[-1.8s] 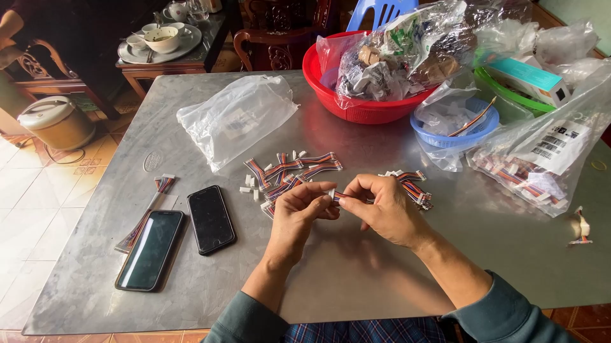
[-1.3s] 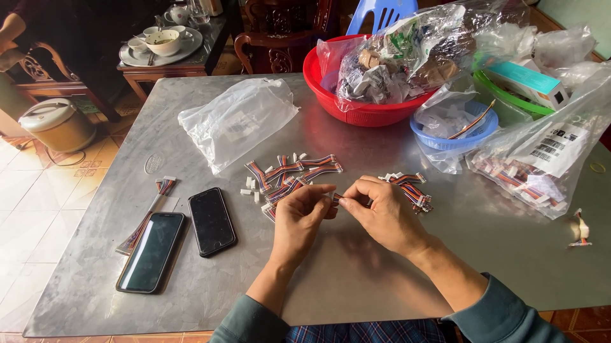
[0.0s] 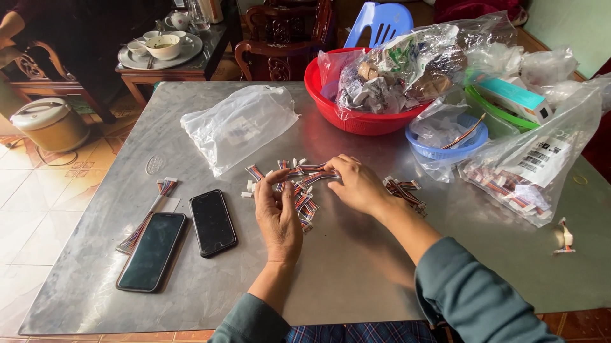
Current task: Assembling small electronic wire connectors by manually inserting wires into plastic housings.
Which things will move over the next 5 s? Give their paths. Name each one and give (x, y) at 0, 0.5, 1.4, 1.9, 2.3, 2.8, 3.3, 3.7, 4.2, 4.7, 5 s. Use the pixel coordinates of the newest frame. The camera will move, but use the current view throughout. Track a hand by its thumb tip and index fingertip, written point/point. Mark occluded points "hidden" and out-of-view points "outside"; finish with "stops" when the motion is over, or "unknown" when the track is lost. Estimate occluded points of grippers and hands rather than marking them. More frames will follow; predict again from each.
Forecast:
multicolored ribbon cable: (320, 176) (326, 193) (354, 194) (354, 193) (360, 195) (352, 228) (352, 215) (357, 200) (357, 196) (365, 207) (350, 195)
left hand: (286, 183)/(287, 172) (297, 183)/(295, 174) (347, 216)/(347, 216) (349, 215)/(348, 216) (354, 218)/(353, 216) (344, 204)/(342, 207) (338, 200)/(340, 214) (357, 215)/(356, 219) (356, 222)/(353, 223) (367, 231)/(364, 231) (353, 214)/(353, 211)
right hand: (331, 185)/(328, 173) (338, 207)/(335, 199) (334, 206)/(342, 210) (337, 205)/(342, 210) (350, 195)/(358, 205) (331, 219)/(341, 226) (337, 204)/(349, 215) (346, 195)/(353, 205) (341, 199)/(351, 209) (358, 190)/(364, 199) (363, 179)/(356, 185)

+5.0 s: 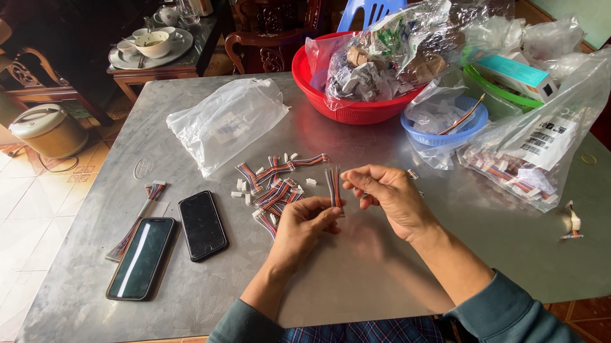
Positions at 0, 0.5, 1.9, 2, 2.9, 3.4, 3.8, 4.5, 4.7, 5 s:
multicolored ribbon cable: (335, 191) (334, 185) (341, 193) (344, 197) (361, 186) (359, 181) (358, 183) (355, 184) stops
left hand: (343, 209)/(343, 206) (335, 204)/(333, 202) (342, 209)/(344, 208) (345, 210)/(346, 207) (321, 210)/(326, 193) (322, 213)/(321, 211) (311, 187)/(313, 182) (306, 184)/(312, 183) (309, 188)/(309, 176) (317, 189)/(323, 183)
right hand: (350, 173)/(344, 179) (334, 198)/(336, 198) (333, 194)/(336, 191) (338, 188)/(339, 189) (351, 181)/(350, 178) (350, 190)/(349, 188) (346, 194)/(348, 191) (340, 197)/(342, 192) (341, 196)/(344, 191) (337, 197)/(339, 190)

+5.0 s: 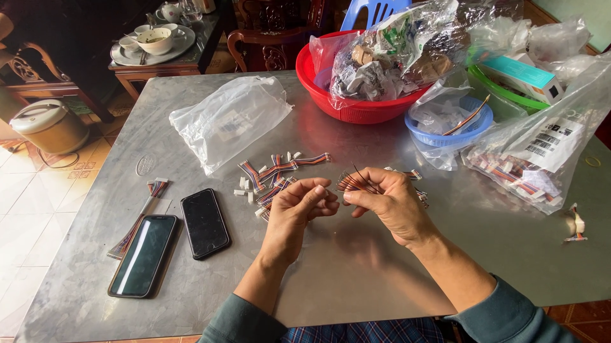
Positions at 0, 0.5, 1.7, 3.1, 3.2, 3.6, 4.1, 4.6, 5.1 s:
multicolored ribbon cable: (357, 185) (353, 190) (351, 185) (343, 193) (343, 192) (345, 191) (353, 188) stops
small white plastic connector housing: (317, 184) (329, 187) stops
left hand: (321, 188)/(328, 182) (326, 193)/(330, 176) (328, 194)/(331, 176) (332, 201)/(328, 185) (331, 201)/(328, 186) (328, 190)/(330, 189) (332, 203)/(332, 184) (334, 202)/(334, 180) (330, 199)/(330, 178)

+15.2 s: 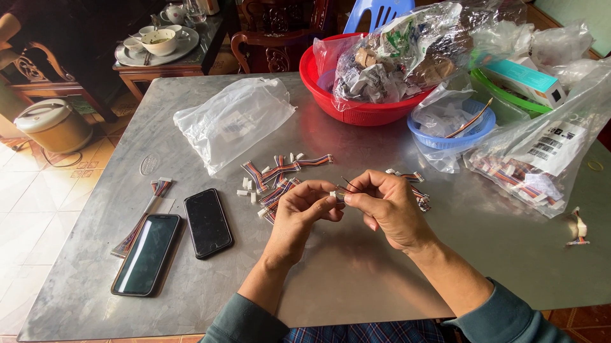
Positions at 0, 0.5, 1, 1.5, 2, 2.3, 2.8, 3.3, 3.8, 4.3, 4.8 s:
right hand: (342, 198)/(348, 195) (349, 200)/(354, 200) (349, 202)/(354, 202) (343, 200)/(348, 198) (342, 197)/(345, 195) (342, 197)/(344, 196) (332, 203)/(336, 192) (339, 198)/(342, 196) (339, 199)/(344, 198) (348, 201)/(354, 200) (345, 200)/(352, 201)

